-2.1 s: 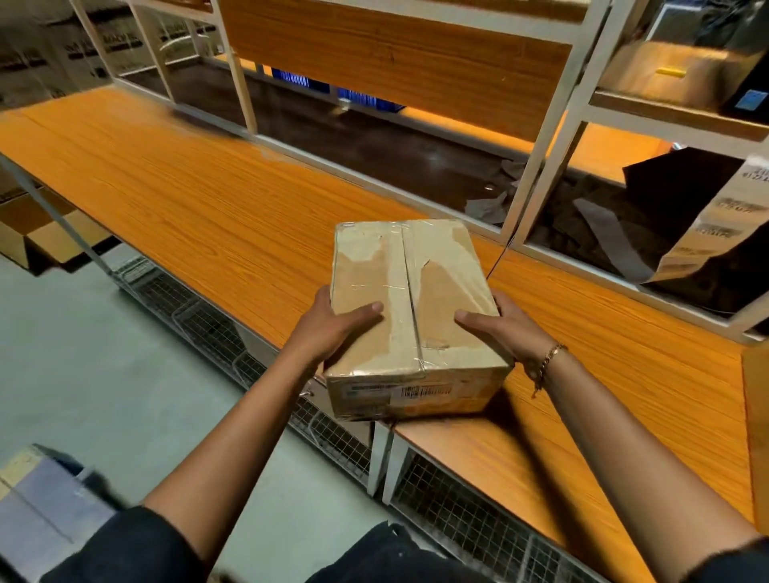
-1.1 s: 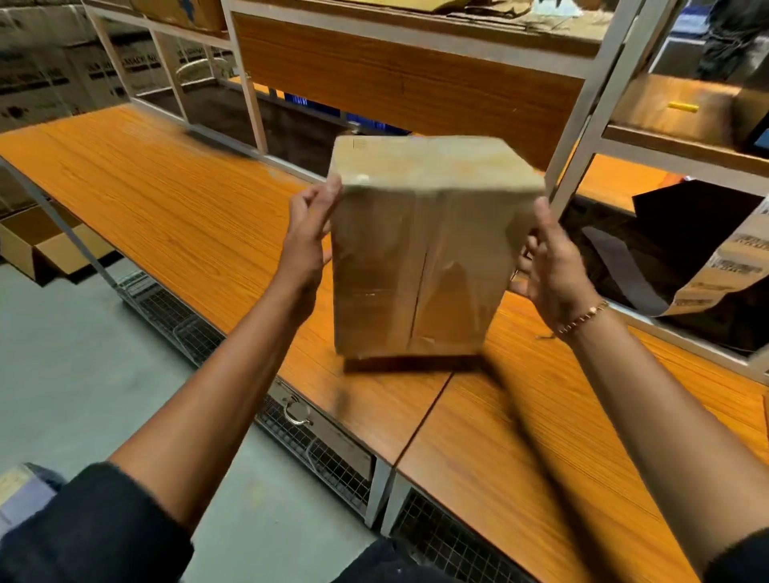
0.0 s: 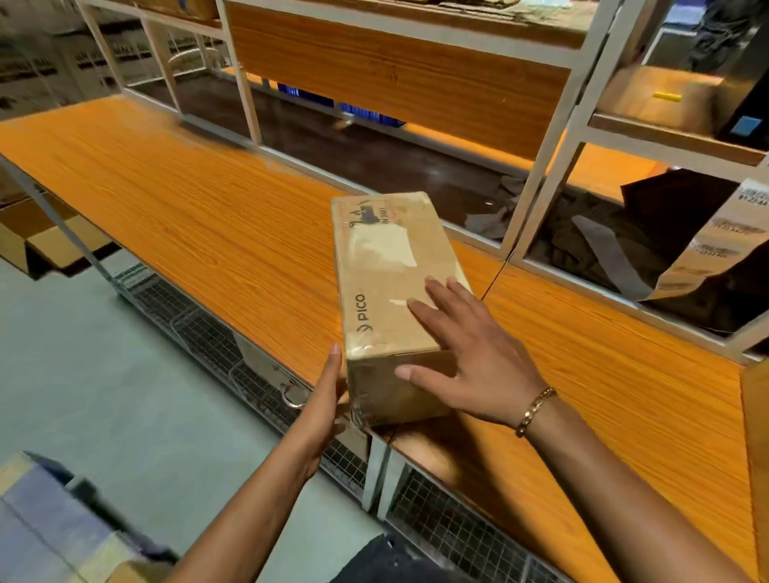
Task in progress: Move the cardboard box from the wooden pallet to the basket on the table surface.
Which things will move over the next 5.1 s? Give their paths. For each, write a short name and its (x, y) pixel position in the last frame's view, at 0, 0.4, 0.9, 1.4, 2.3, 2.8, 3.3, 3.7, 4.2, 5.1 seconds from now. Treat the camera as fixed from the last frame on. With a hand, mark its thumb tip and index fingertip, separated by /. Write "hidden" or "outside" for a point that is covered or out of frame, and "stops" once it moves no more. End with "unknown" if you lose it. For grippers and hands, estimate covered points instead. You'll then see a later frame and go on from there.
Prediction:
worn PICO cardboard box with a hole: (399, 303) (405, 305) (408, 304) (415, 293) (409, 279) (408, 314) (410, 311) (408, 313) (371, 329) (429, 439)
left hand: (335, 343)/(360, 347) (388, 285)/(378, 265) (385, 216)/(351, 241) (386, 221)/(378, 225) (391, 289)/(353, 255) (397, 302)/(362, 280) (385, 265)/(338, 245) (381, 254)/(336, 234) (297, 318)/(299, 329) (346, 450)/(352, 457)
right hand: (403, 365)/(410, 294) (413, 276)/(429, 255) (409, 218)/(419, 234) (412, 221)/(419, 229) (428, 283)/(444, 265) (428, 299)/(444, 285) (412, 276)/(435, 251) (434, 254)/(443, 243) (448, 336)/(456, 337) (508, 530)/(497, 496)

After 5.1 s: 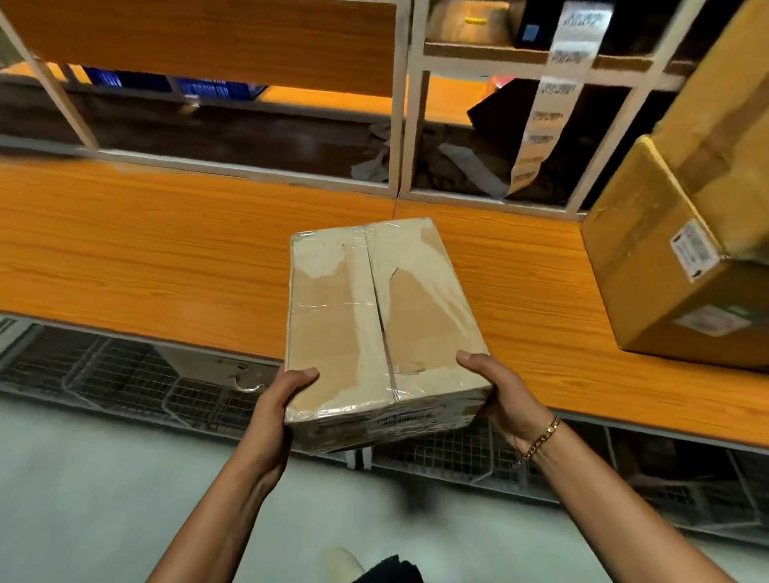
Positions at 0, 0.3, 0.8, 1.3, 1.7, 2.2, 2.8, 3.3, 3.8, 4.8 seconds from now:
worn PICO cardboard box with a hole: (380, 331) (534, 401) outside outside outside outside outside outside outside hidden
left hand: (317, 369)/(324, 373) (447, 436)/(458, 444) outside outside outside outside outside outside outside outside
right hand: (456, 361)/(443, 352) (640, 462)/(608, 442) outside unknown

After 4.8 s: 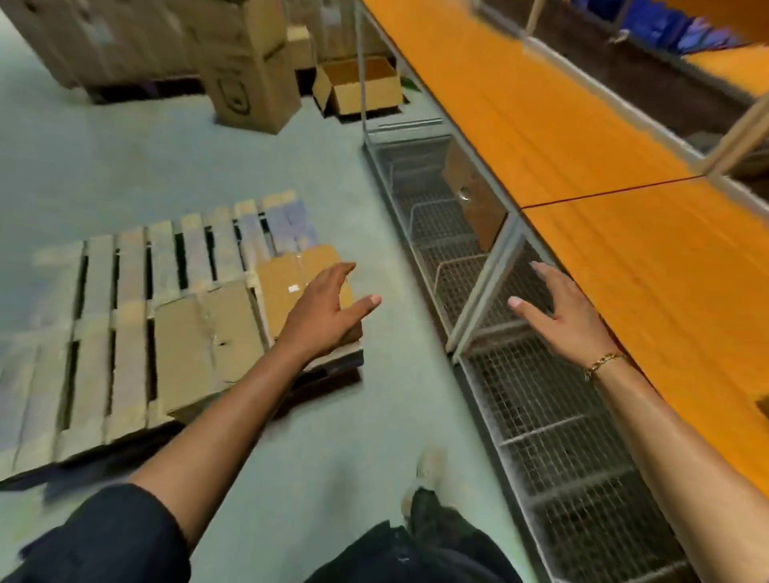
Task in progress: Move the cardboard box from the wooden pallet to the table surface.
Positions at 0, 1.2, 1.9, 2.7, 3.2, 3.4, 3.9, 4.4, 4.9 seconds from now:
brown Crompton cardboard box: (303, 288) (305, 279) (384, 38) (588, 68) (588, 74) (591, 81) outside outside (610, 21)
left hand: (383, 294)/(354, 267) (285, 302)/(276, 317) (332, 91)/(321, 85) (549, 91)/(527, 84) (559, 84)/(533, 81) (576, 64)/(547, 76) outside (585, 43)/(551, 39) (530, 34)/(536, 81)
right hand: (509, 293)/(531, 262) (343, 293)/(347, 292) (452, 98)/(471, 88) (619, 112)/(658, 122) (621, 106)/(662, 123) (638, 79)/(651, 110) outside/(716, 18) (663, 63)/(681, 67) (685, 93)/(655, 126)

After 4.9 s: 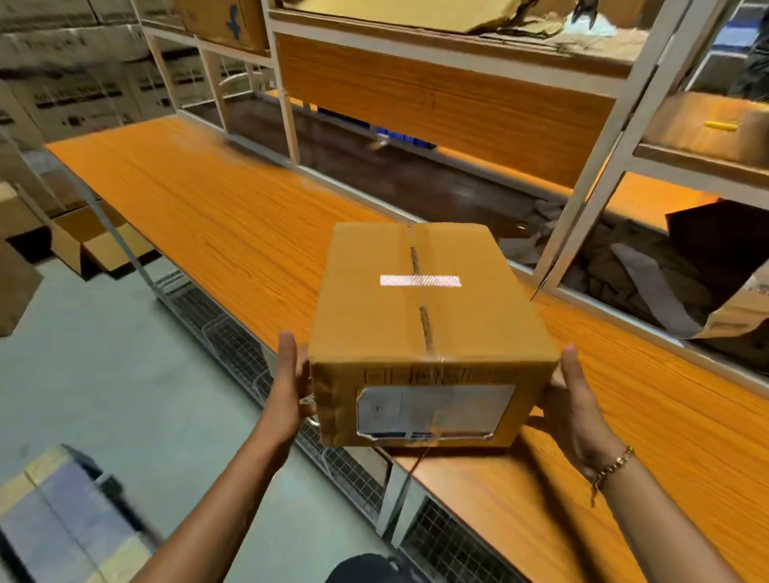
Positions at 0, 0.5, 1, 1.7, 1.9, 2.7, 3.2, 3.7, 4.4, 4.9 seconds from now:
brown Crompton cardboard box: (427, 327) (425, 328) (427, 329) (424, 255) (432, 198) (436, 296) (427, 299) (412, 299) (418, 299) (413, 217)
left hand: (296, 336)/(338, 338) (382, 311)/(346, 303) (381, 261)/(356, 273) (372, 207)/(349, 193) (326, 165)/(347, 184) (318, 294)/(348, 304) (335, 386)/(351, 398) (395, 273)/(382, 259) (391, 211)/(372, 243) (387, 180)/(364, 167)
right hand: (559, 351)/(514, 341) (472, 313)/(494, 298) (456, 260)/(474, 272) (474, 216)/(504, 206) (551, 187)/(515, 202) (506, 331)/(522, 297) (466, 302)/(474, 255) (441, 269)/(449, 264) (424, 201)/(440, 224) (445, 143)/(459, 162)

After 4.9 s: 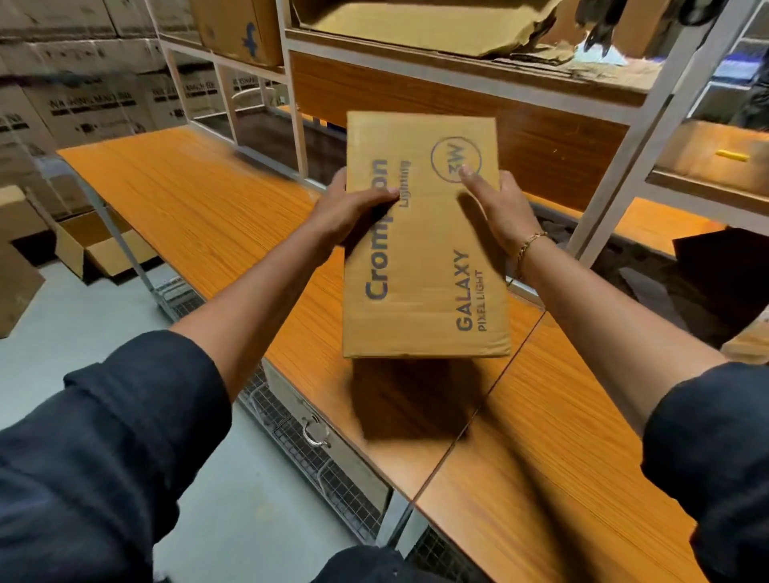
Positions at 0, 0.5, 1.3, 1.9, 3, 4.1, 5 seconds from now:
brown Crompton cardboard box: (424, 236) (430, 285) (450, 275) (443, 314) (426, 298) (437, 238) (352, 329)
left hand: (400, 198)/(377, 184) (398, 251)/(369, 242) (421, 312)/(360, 276) (414, 332)/(370, 291) (414, 231)/(395, 245) (416, 299)/(375, 276) (254, 309)/(270, 331)
right hand: (461, 163)/(473, 182) (509, 254)/(500, 254) (480, 323)/(499, 298) (471, 340)/(491, 309) (448, 228)/(452, 250) (481, 284)/(506, 254) (423, 319)/(442, 310)

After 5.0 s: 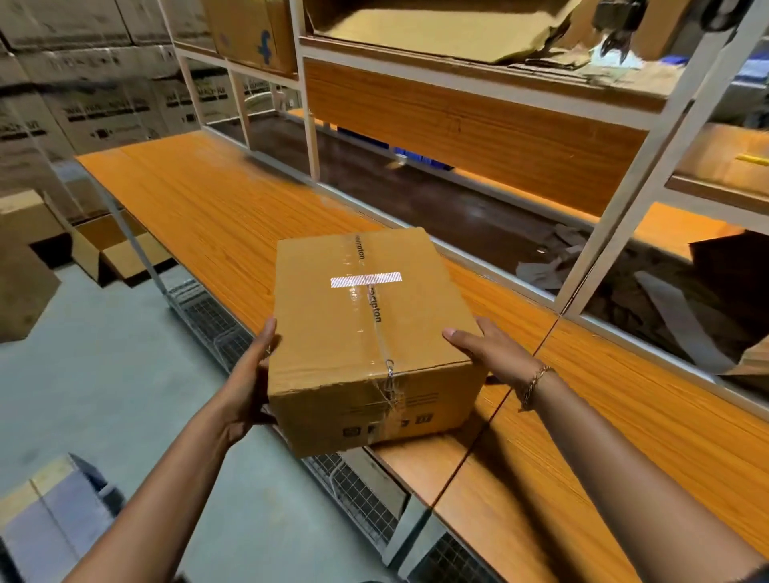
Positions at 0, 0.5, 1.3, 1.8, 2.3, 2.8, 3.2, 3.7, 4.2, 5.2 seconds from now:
brown Crompton cardboard box: (373, 337) (373, 329) (424, 372) (621, 401) outside outside outside outside hidden hidden
left hand: (277, 317)/(290, 337) (322, 318)/(320, 334) (367, 347)/(374, 354) (520, 364)/(525, 345) (752, 429)/(749, 413) (739, 444)/(695, 395) (743, 445)/(697, 416) outside/(505, 571) outside outside
right hand: (442, 327)/(460, 316) (427, 308)/(438, 315) (513, 411)/(512, 405) (725, 477)/(715, 466) outside outside outside outside outside outside

